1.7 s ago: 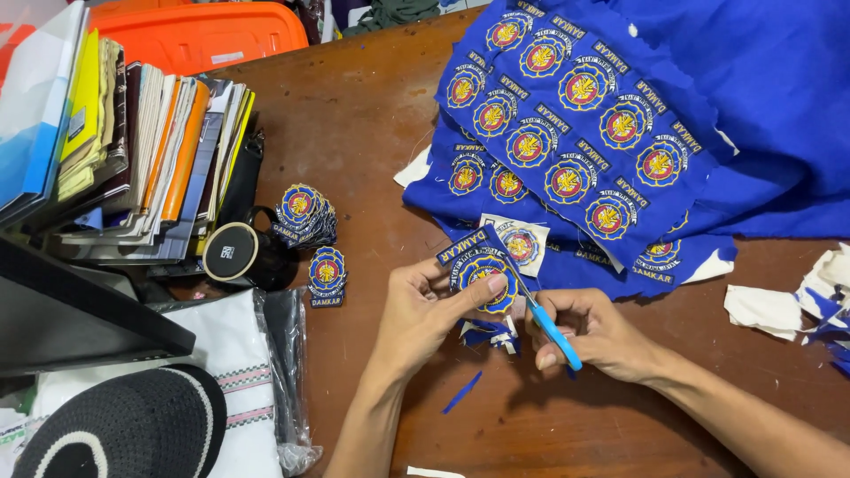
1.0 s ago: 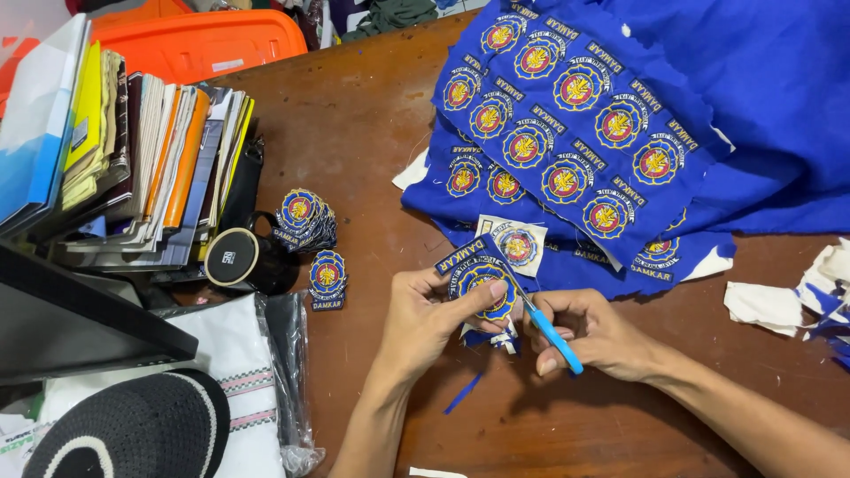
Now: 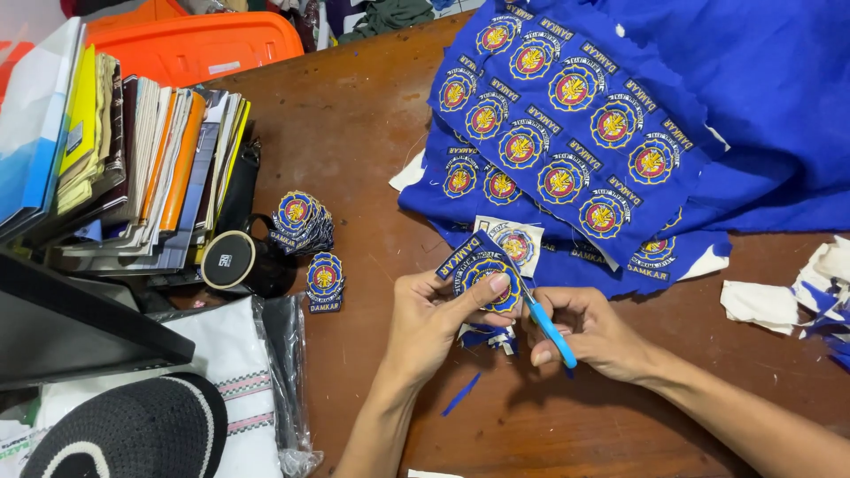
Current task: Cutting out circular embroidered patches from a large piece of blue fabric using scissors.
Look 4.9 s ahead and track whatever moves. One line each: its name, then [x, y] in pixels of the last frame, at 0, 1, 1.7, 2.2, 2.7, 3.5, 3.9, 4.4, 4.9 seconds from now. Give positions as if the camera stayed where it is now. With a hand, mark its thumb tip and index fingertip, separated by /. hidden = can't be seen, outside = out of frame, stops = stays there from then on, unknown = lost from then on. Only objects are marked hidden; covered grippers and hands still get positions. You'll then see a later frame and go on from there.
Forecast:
blue-handled scissors: [535, 309] [535, 312] [534, 314] [532, 318] [530, 320] [532, 325] [535, 332] [535, 335] [538, 328]
embroidered DAMKAR patch: [482, 278] [480, 281] [473, 279] [470, 283] [469, 288] [470, 294] [466, 301] [465, 296] [452, 284]
left hand: [509, 282]/[503, 285] [503, 289]/[498, 287] [494, 291]/[488, 291] [490, 298]/[484, 296] [485, 305]/[477, 304] [484, 314]/[476, 309] [480, 322]/[474, 317] [480, 314]/[474, 313] [473, 295]/[463, 308]
right hand: [517, 369]/[543, 348] [523, 366]/[545, 348] [524, 368]/[548, 344] [526, 374]/[548, 350] [527, 379]/[546, 353] [531, 385]/[552, 357] [537, 390]/[559, 361] [544, 397]/[565, 368] [550, 388]/[572, 362]

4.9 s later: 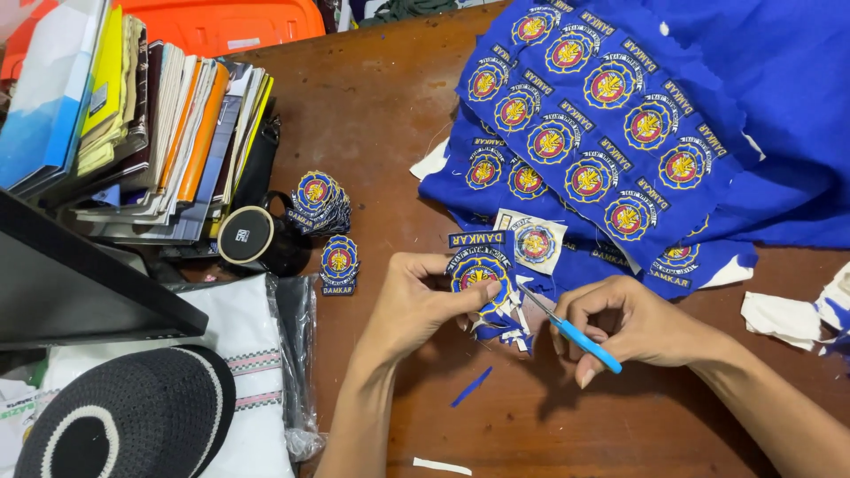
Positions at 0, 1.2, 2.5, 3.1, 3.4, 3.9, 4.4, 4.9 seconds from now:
embroidered DAMKAR patch: [478, 274] [500, 285] [515, 293] [522, 283] [525, 283] [525, 292] [512, 296] [508, 297]
left hand: [499, 286]/[487, 298] [517, 299]/[508, 298] [534, 286]/[523, 276] [528, 277]/[518, 273] [534, 278]/[524, 272] [531, 286]/[522, 276] stops
right hand: [571, 384]/[594, 360] [556, 376]/[580, 355] [557, 385]/[568, 353] [556, 363]/[557, 344] [562, 361]/[561, 344] [565, 381]/[576, 347] [555, 386]/[570, 352] [552, 386]/[564, 354]

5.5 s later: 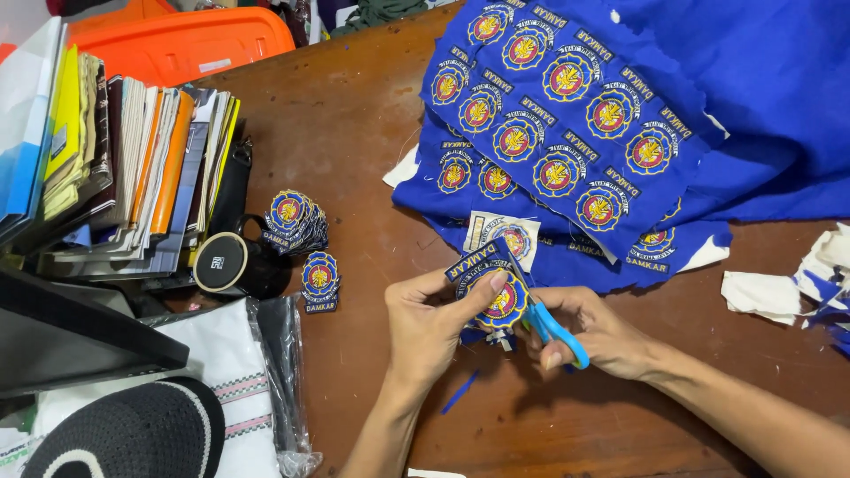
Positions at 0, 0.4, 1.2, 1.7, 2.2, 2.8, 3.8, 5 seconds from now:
blue-handled scissors: [539, 312] [539, 312] [541, 316] [543, 320] [540, 325] [538, 327] [540, 327] [530, 334]
embroidered DAMKAR patch: [493, 285] [496, 285] [499, 287] [502, 290] [496, 294] [487, 297] [489, 297] [465, 289]
left hand: [500, 279]/[489, 276] [501, 277]/[492, 276] [507, 279]/[496, 301] [506, 282]/[493, 310] [503, 284]/[494, 302] [498, 287]/[495, 287] [501, 289]/[498, 285] [476, 281]/[472, 272]
right hand: [528, 363]/[529, 344] [527, 360]/[532, 344] [535, 359]/[531, 345] [536, 365]/[530, 347] [531, 370]/[535, 353] [545, 378]/[542, 363] [544, 378]/[531, 356] [539, 393]/[530, 362]

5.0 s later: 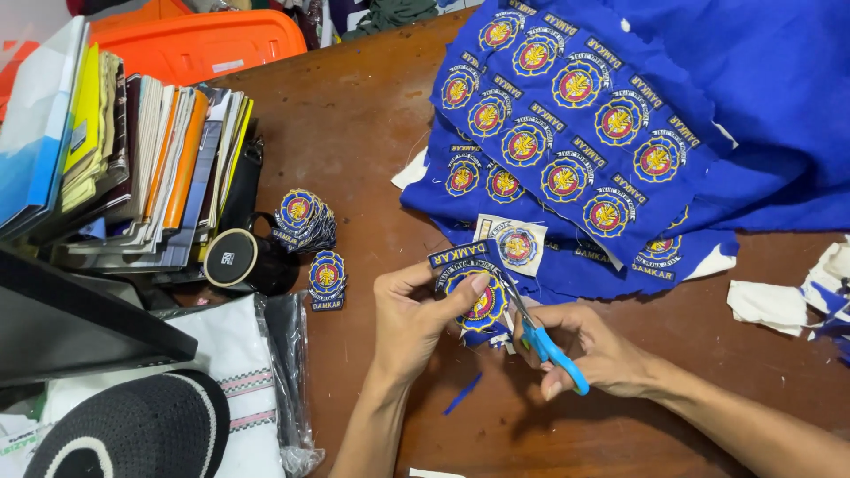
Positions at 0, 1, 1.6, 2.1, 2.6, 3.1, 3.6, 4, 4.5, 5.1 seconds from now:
blue-handled scissors: [537, 336] [533, 322] [532, 329] [529, 333] [533, 332] [536, 330] [530, 322] [536, 332] [595, 278] [591, 289]
embroidered DAMKAR patch: [473, 289] [469, 298] [472, 298] [472, 297] [470, 297] [469, 297] [468, 291] [460, 281] [515, 289] [513, 305]
left hand: [484, 281]/[480, 273] [476, 298]/[467, 303] [481, 298]/[475, 301] [481, 298]/[477, 295] [478, 298]/[472, 301] [479, 299]/[472, 302] [481, 289]/[473, 291] [472, 274]/[465, 270] [524, 294]/[518, 285] [529, 293]/[523, 293]
right hand: [544, 394]/[536, 364] [526, 385]/[544, 354] [523, 390]/[539, 359] [517, 398]/[536, 365] [523, 393]/[541, 365] [526, 386]/[547, 367] [524, 383]/[549, 364] [535, 395]/[543, 364] [549, 305]/[568, 296] [541, 308]/[580, 312]

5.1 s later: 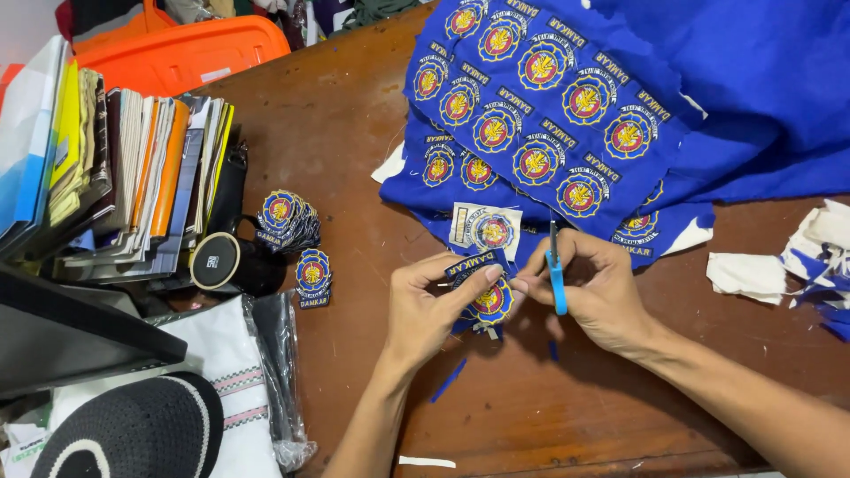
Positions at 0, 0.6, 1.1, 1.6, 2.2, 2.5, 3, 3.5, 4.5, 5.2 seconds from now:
blue-handled scissors: [556, 268] [546, 280] [511, 306] [508, 318] [512, 319] [508, 317] [508, 318] [511, 319] [503, 310] [505, 308]
embroidered DAMKAR patch: [483, 288] [443, 266] [405, 272] [410, 287] [419, 289] [421, 293] [423, 295] [422, 294] [428, 271] [442, 272]
left hand: [499, 275]/[493, 276] [449, 250]/[448, 253] [415, 255]/[411, 258] [429, 272]/[423, 265] [438, 276]/[432, 269] [442, 278]/[435, 269] [444, 281]/[437, 274] [444, 278]/[438, 269] [440, 257]/[425, 239] [448, 255]/[438, 242]
right hand: [510, 289]/[547, 291] [497, 308]/[539, 306] [495, 364]/[531, 346] [504, 374]/[535, 355] [507, 376]/[539, 354] [505, 374]/[540, 352] [506, 373]/[543, 352] [508, 377]/[542, 353] [487, 364]/[518, 351] [484, 365]/[517, 351]

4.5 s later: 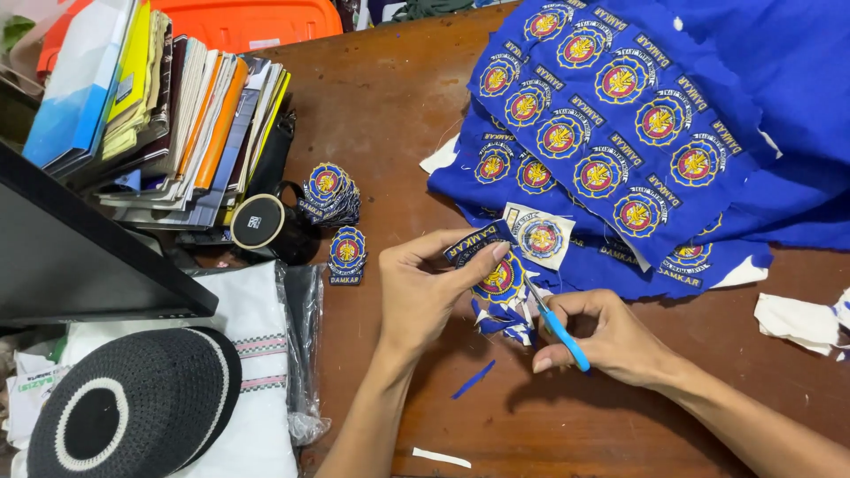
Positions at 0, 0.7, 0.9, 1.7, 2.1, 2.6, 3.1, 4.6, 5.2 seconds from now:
blue-handled scissors: [550, 316] [556, 314] [557, 313] [556, 312] [558, 315] [562, 311] [574, 314] [566, 319] [563, 316]
embroidered DAMKAR patch: [490, 263] [502, 266] [504, 267] [506, 272] [505, 271] [489, 266] stops
right hand: [528, 367]/[561, 359] [528, 367]/[562, 358] [528, 364]/[564, 355] [531, 357]/[569, 353] [530, 370]/[568, 359] [541, 363]/[574, 352] [563, 371]/[608, 341] [554, 374]/[605, 346] [548, 368]/[588, 352]

